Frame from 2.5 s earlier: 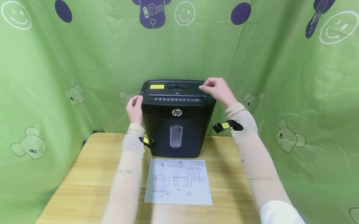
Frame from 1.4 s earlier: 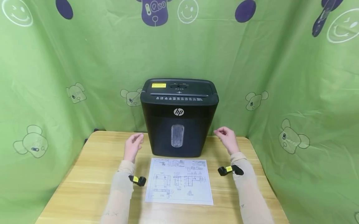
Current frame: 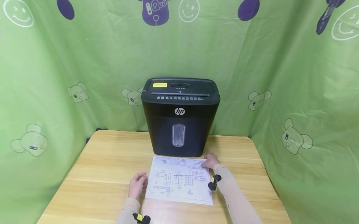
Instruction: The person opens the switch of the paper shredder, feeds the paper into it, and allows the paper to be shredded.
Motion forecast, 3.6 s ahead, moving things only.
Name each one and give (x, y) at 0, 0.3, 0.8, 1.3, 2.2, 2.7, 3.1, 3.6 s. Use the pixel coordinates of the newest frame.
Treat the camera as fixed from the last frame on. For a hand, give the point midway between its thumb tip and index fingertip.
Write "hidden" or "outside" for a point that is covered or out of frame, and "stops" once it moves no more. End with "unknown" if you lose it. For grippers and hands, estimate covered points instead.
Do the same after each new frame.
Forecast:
white paper sheet with technical drawing: (179, 179) (180, 179) (178, 174) (175, 161) (165, 141) (169, 133) (173, 130) (178, 108)
left hand: (155, 173) (154, 173) (150, 171) (151, 165) (155, 146) (156, 131) (159, 121) (163, 99)
right hand: (211, 162) (211, 163) (212, 159) (214, 155) (207, 151) (203, 137) (205, 130) (214, 110)

